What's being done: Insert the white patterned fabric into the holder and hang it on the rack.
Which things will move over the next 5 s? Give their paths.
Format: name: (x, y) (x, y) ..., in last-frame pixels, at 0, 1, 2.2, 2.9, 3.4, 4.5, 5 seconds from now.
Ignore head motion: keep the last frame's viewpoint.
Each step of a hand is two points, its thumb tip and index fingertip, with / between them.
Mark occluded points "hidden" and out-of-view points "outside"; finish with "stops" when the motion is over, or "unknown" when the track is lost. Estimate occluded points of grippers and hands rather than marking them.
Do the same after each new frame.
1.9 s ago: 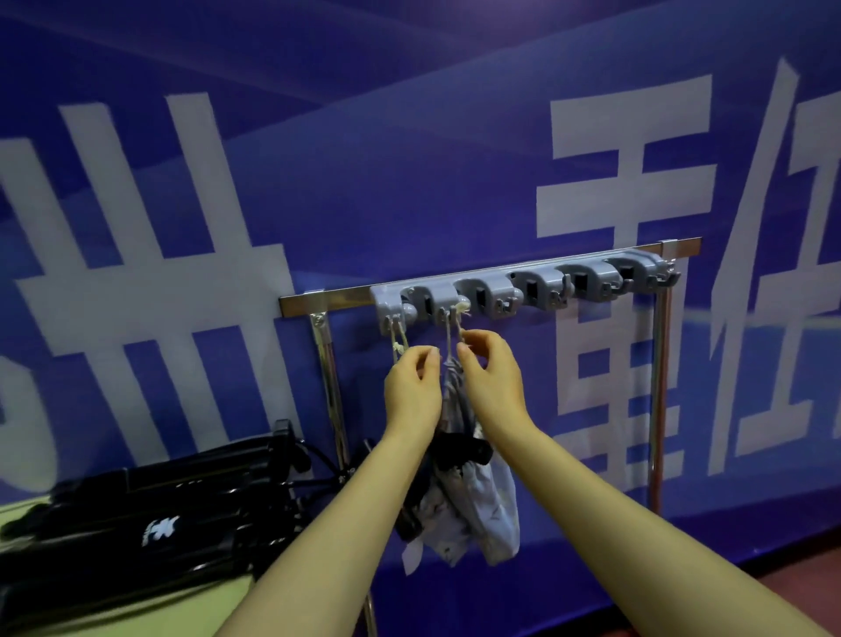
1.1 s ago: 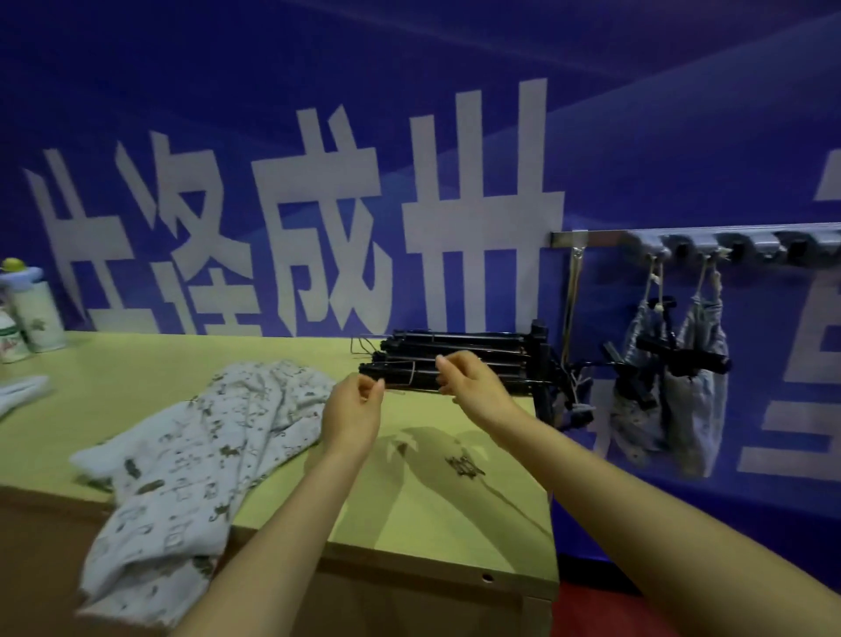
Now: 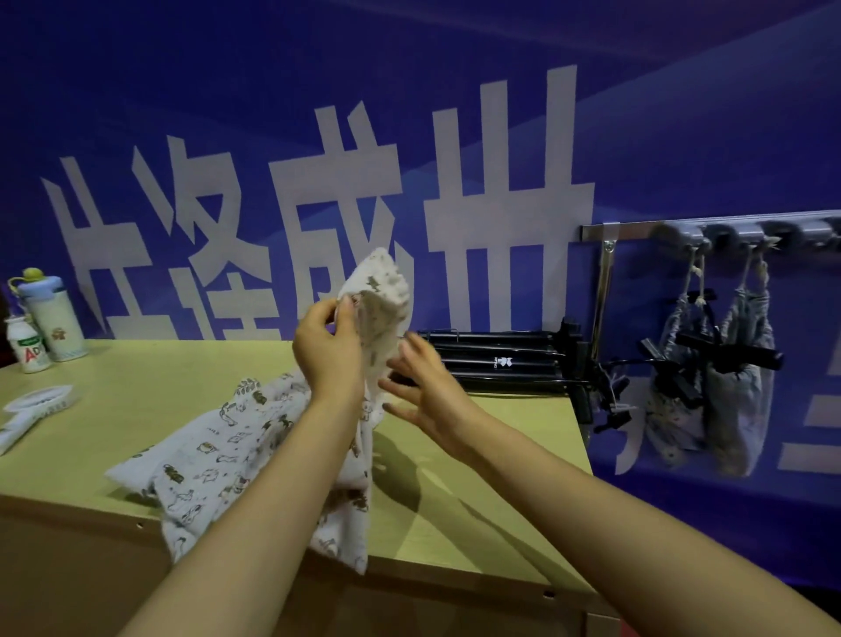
white cat-print drawstring bag: (361, 420) (700, 621) outside outside outside outside outside
left hand: (341, 295)/(355, 313) (549, 281)/(551, 321) (469, 529)/(489, 479) (464, 530)/(475, 470) (461, 522)/(474, 468) (437, 557)/(482, 490) (441, 511)/(472, 451)
right hand: (396, 341)/(400, 330) (552, 366)/(532, 372) (641, 599)/(587, 588) (536, 473)/(533, 464) (522, 463)/(531, 463) (507, 587)/(502, 580) (501, 415)/(499, 427)

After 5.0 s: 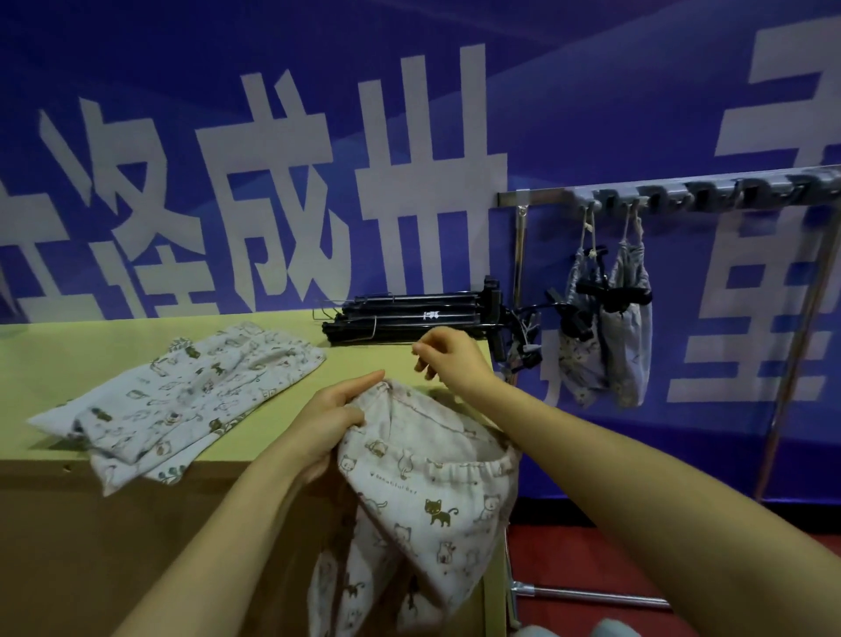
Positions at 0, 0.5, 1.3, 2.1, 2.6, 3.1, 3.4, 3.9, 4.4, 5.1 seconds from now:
white cat-print drawstring bag: (418, 512) (422, 493) (418, 494) (417, 490) (437, 482) (449, 482) (452, 485) (448, 506) (436, 500) (403, 503)
black folding arm stand: (410, 332) (418, 332) (408, 347) (385, 305) (374, 328) (400, 323) (396, 324) (425, 322) (472, 308) (491, 305)
left hand: (360, 422)/(388, 372) (365, 414)/(391, 370) (383, 378)/(387, 367) (376, 343)/(389, 347) (411, 307)/(412, 335) (411, 305)/(417, 331) (418, 292)/(421, 332) (442, 316)/(446, 339) (348, 335)/(380, 350) (353, 319)/(378, 341)
right hand: (415, 343)/(413, 354) (433, 338)/(425, 315) (413, 358)/(420, 334) (397, 313)/(394, 278) (406, 342)/(393, 305) (454, 321)/(444, 292) (463, 343)/(455, 363) (469, 306)/(460, 308) (507, 294)/(507, 306) (475, 283)/(475, 289)

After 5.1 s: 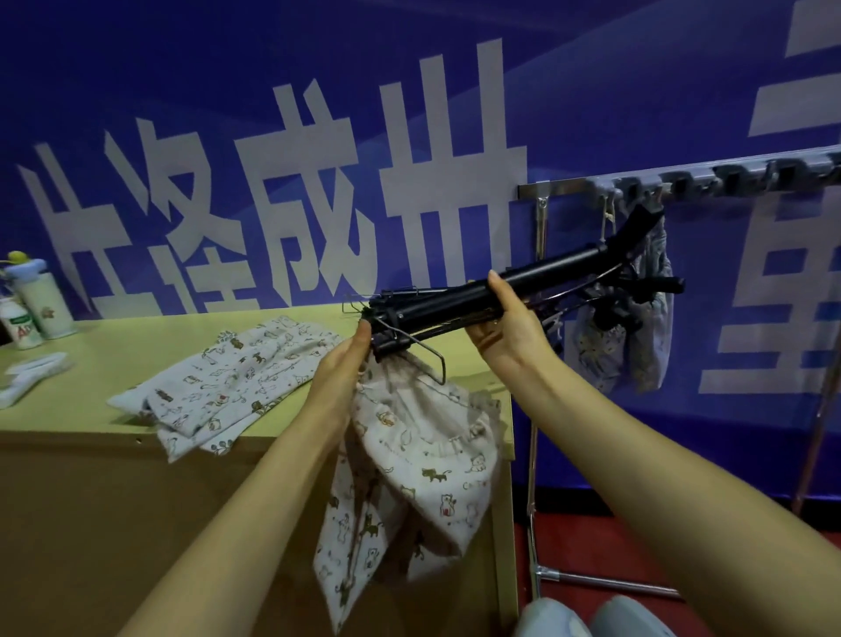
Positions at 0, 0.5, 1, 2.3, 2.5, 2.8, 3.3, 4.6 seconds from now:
white cat-print drawstring bag: (414, 473) (397, 500) (378, 473) (419, 501) (417, 508) (434, 515) (437, 518) (439, 491)
black folding arm stand: (497, 297) (465, 288) (388, 314) (358, 374) (372, 380) (399, 385) (414, 388) (485, 384)
left hand: (367, 311)/(393, 330) (384, 350)/(399, 328) (388, 301)/(363, 259) (376, 361)/(360, 346) (390, 374)/(371, 360) (401, 401)/(393, 386) (394, 381)/(390, 366) (385, 319)/(400, 317)
right hand: (482, 277)/(482, 282) (406, 326)/(423, 314) (357, 382)/(362, 358) (470, 378)/(468, 386) (481, 385)/(474, 387) (487, 382)/(478, 384) (476, 373)/(470, 352) (466, 362)/(465, 359)

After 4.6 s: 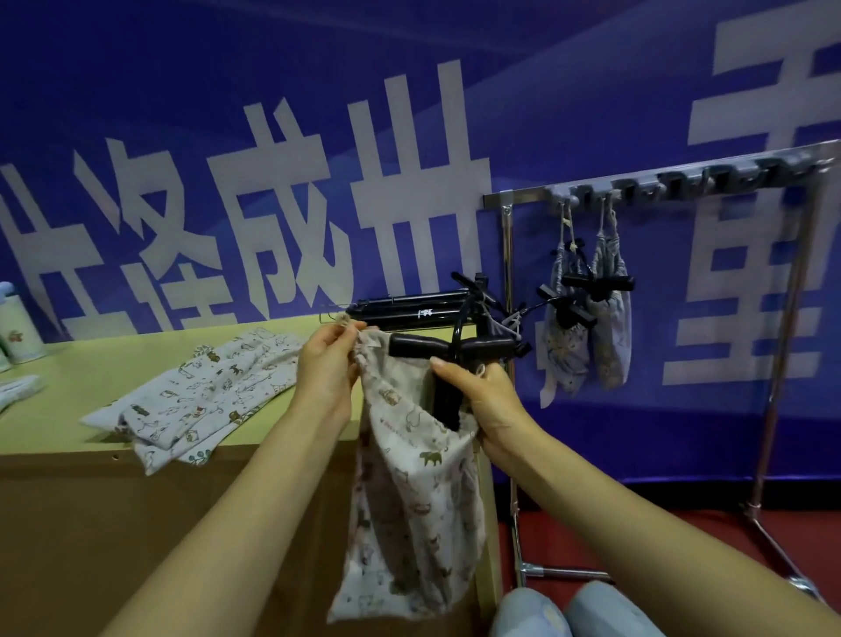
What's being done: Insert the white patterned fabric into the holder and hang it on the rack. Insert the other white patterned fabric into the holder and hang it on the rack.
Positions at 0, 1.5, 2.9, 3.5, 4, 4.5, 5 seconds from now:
white cat-print drawstring bag: (410, 483) (590, 402) (671, 293) (654, 298) (635, 307) stops
white cat-print drawstring bag: (204, 394) (204, 394) (204, 394) (204, 394) (204, 394) (204, 394) (213, 426)
black folding arm stand: (449, 381) (622, 373) (702, 319) (673, 315) (642, 307) stops
left hand: (354, 325)/(368, 322) (603, 273)/(617, 265) (654, 192)/(662, 196) (639, 198)/(643, 205) (601, 231)/(607, 238) (403, 298)/(406, 306) (273, 364)/(263, 369)
right hand: (430, 361)/(431, 359) (615, 335)/(640, 388) (675, 192)/(673, 203) (658, 196)/(657, 202) (610, 219)/(622, 217) (439, 276)/(454, 277) (309, 365)/(327, 369)

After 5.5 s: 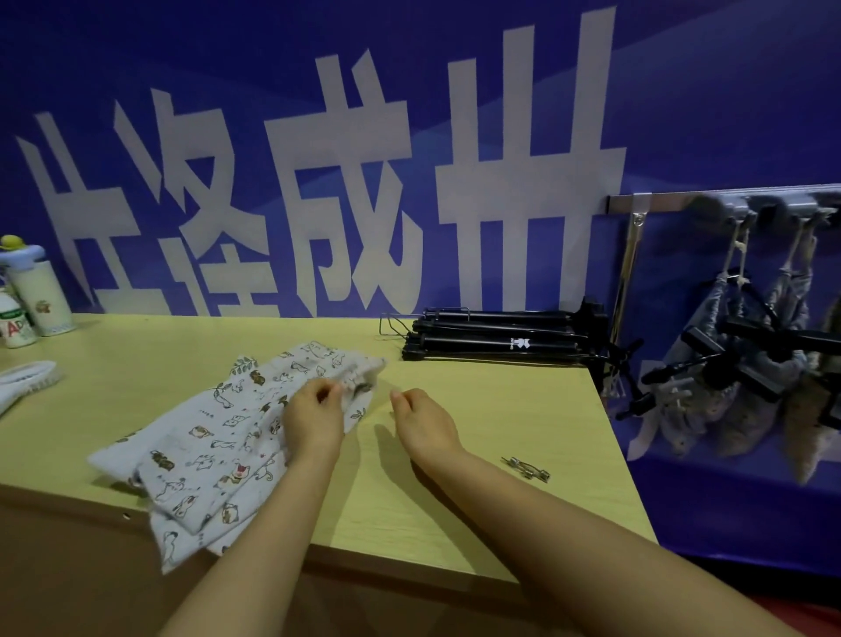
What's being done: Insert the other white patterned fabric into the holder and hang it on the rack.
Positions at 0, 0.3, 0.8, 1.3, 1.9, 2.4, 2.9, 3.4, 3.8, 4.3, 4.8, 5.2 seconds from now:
white cat-print drawstring bag: (239, 440) (231, 426) (374, 341) outside outside outside outside (758, 523) (771, 530) (795, 536) outside outside
small metal clip: hidden hidden hidden hidden hidden hidden hidden hidden (532, 475) (561, 462) (703, 396) (714, 583)
left hand: (334, 383)/(341, 389) (286, 328)/(299, 333) (356, 285)/(368, 304) outside/(693, 57) outside (618, 350)/(619, 389) (587, 385)/(599, 418) (553, 398)/(551, 423) (556, 393)/(564, 416) (557, 393)/(564, 423) (662, 403)/(670, 431) (674, 512)/(692, 559)
right hand: (396, 385)/(398, 402) (391, 374)/(388, 373) (449, 250)/(379, 263) (685, 42)/(691, 51) outside/(815, 323) (794, 395)/(835, 407) (605, 424)/(594, 423) (546, 453)/(536, 447) (574, 460)/(559, 448) (577, 454)/(572, 451) (712, 401)/(702, 408) (701, 603)/(706, 611)

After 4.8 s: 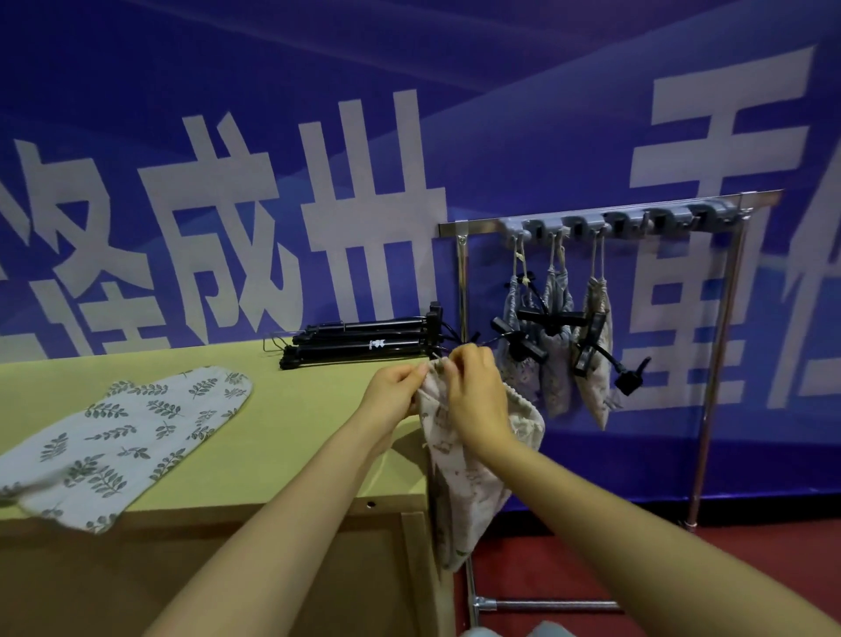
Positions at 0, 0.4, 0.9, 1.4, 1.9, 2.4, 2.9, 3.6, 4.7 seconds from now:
white cat-print drawstring bag: (470, 473) (458, 578) (403, 599) (396, 558) (407, 523) (409, 527) (409, 527) (420, 543) (469, 544)
black folding arm stand with white logo: (363, 348) (363, 348) (363, 348) (363, 348) (363, 348) (359, 352) (357, 362) (399, 376) (473, 390)
small metal clip: (440, 355) (445, 472) hidden hidden hidden hidden hidden hidden hidden
left hand: (425, 365)/(437, 385) (421, 432)/(433, 460) (361, 435)/(363, 473) (341, 407)/(353, 435) (351, 393)/(352, 430) (351, 393)/(348, 430) (352, 393)/(352, 429) (380, 399)/(393, 416) (450, 378)/(462, 416)
right hand: (447, 358)/(447, 364) (437, 487)/(442, 491) (389, 511)/(388, 516) (380, 393)/(374, 413) (391, 360)/(388, 343) (376, 360)/(386, 333) (370, 367)/(385, 348) (419, 386)/(443, 370) (482, 377)/(470, 381)

